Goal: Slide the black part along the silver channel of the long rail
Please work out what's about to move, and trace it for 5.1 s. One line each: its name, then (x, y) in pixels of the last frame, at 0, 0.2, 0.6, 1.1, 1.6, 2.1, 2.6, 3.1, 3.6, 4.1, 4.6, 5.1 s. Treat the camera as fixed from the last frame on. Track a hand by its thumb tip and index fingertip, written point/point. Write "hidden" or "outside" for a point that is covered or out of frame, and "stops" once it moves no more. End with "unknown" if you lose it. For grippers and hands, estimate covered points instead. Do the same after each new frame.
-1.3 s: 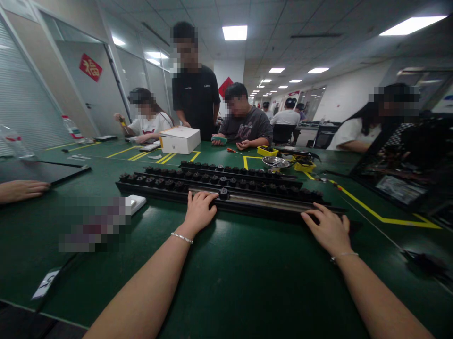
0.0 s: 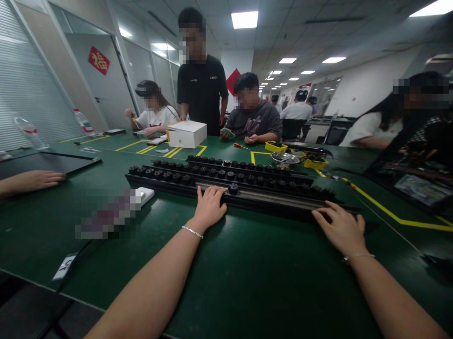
small round black plastic part: (234, 188) (234, 188) (236, 189) (238, 189) (240, 188) (243, 189) (247, 189) (252, 189) stops
left hand: (223, 203)/(227, 190) (224, 204)/(227, 191) (224, 204)/(228, 191) (225, 204)/(230, 192) (226, 205)/(231, 192) (226, 206)/(231, 191) (230, 214)/(237, 198) (230, 216)/(236, 199) (229, 215)/(235, 199) stops
right hand: (314, 212)/(315, 212) (313, 212)/(315, 213) (313, 211)/(314, 213) (293, 212)/(290, 201) (247, 206)/(240, 196) (251, 207)/(244, 197) (255, 211)/(249, 198) (260, 213)/(255, 200) (262, 213)/(257, 201) (261, 211)/(256, 201) (263, 209)/(256, 201) (264, 208)/(257, 200)

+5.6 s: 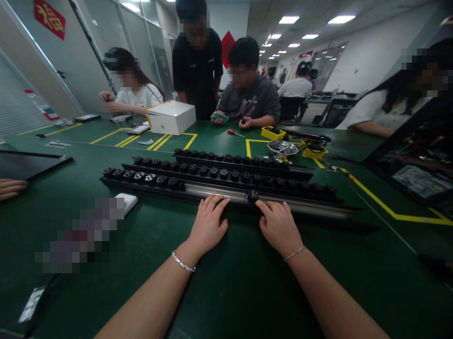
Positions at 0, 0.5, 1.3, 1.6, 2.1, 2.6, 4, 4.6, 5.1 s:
small round black plastic part: (253, 197) (257, 196) (260, 197) (261, 197) (264, 198) (264, 198) (271, 198) (273, 199) (276, 200)
right hand: (265, 215)/(256, 203) (270, 218)/(261, 204) (269, 215)/(263, 204) (271, 215)/(264, 204) (273, 216)/(266, 205) (274, 216)/(267, 205) (280, 216)/(274, 207) (281, 216)/(275, 207) (284, 216)/(279, 208)

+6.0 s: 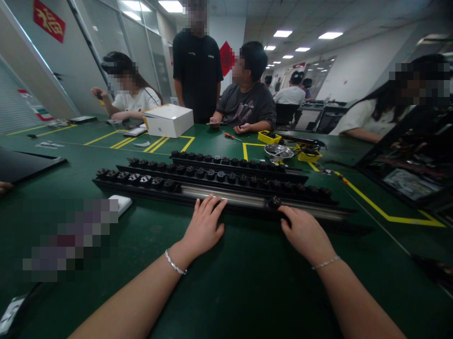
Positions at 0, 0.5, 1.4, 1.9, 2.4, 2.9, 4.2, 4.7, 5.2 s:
small round black plastic part: (275, 202) (277, 202) (281, 203) (284, 203) (288, 204) (290, 204) (294, 204) (296, 204) (299, 205)
right hand: (283, 218)/(277, 211) (285, 218)/(279, 211) (288, 218)/(282, 211) (293, 218)/(286, 212) (295, 217)/(289, 213) (297, 216)/(291, 214) (303, 217)/(297, 216) (305, 218)/(298, 216) (309, 218)/(301, 216)

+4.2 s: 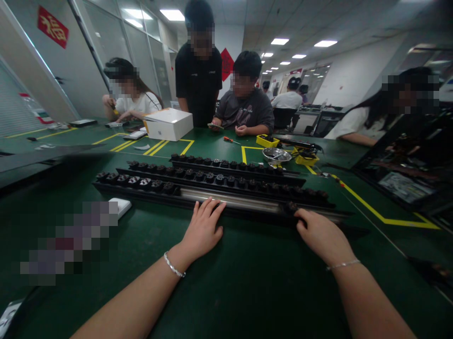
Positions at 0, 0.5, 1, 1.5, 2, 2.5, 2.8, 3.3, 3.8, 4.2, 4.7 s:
small round black plastic part: (292, 207) (293, 207) (297, 208) (300, 208) (302, 209) (305, 210) (308, 209) (309, 210) (314, 211) (315, 211) (318, 212)
right hand: (300, 220)/(294, 219) (302, 221)/(296, 218) (306, 221)/(299, 218) (309, 221)/(302, 220) (312, 221)/(304, 219) (312, 217)/(310, 215) (302, 210)/(309, 206) (302, 211)/(310, 215) (307, 211)/(315, 216) (308, 211)/(316, 216) (311, 212)/(319, 218)

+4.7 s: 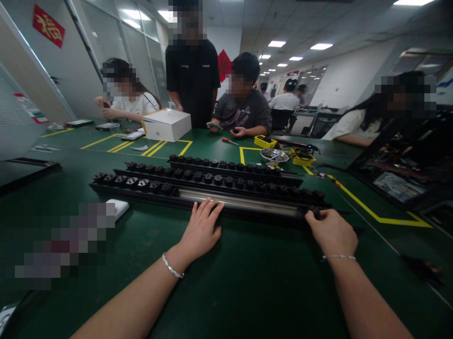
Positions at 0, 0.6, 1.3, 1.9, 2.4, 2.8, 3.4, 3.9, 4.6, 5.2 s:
small round black plastic part: (315, 212) (318, 213) (319, 213) (322, 214) (325, 215) (327, 215) (328, 217) (328, 217) (331, 217) (336, 218)
right hand: (308, 211)/(316, 217) (310, 212)/(318, 217) (310, 212)/(321, 216) (312, 211)/(324, 216) (316, 213)/(328, 217) (317, 213)/(329, 217) (317, 214)/(326, 220) (318, 214)/(326, 219) (320, 215)/(328, 221) (324, 214)/(333, 216)

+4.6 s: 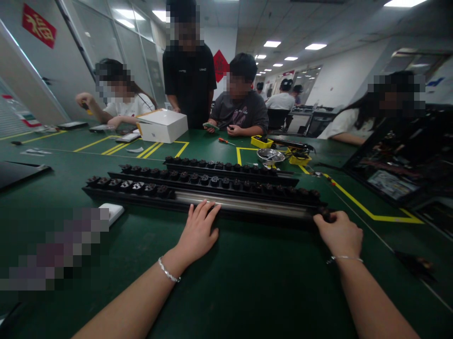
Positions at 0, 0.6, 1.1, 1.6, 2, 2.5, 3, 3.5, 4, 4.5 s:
small round black plastic part: (327, 216) (332, 216) (335, 217) (339, 217) (340, 217) (340, 217) (345, 218) (352, 219) (357, 220) (360, 220)
right hand: (316, 214)/(324, 219) (320, 214)/(329, 215) (323, 213)/(331, 214) (326, 215)/(336, 212) (327, 215)/(335, 210) (328, 215)/(335, 210) (333, 217)/(338, 211) (340, 218)/(345, 213) (344, 218)/(351, 214) (348, 219)/(356, 215)

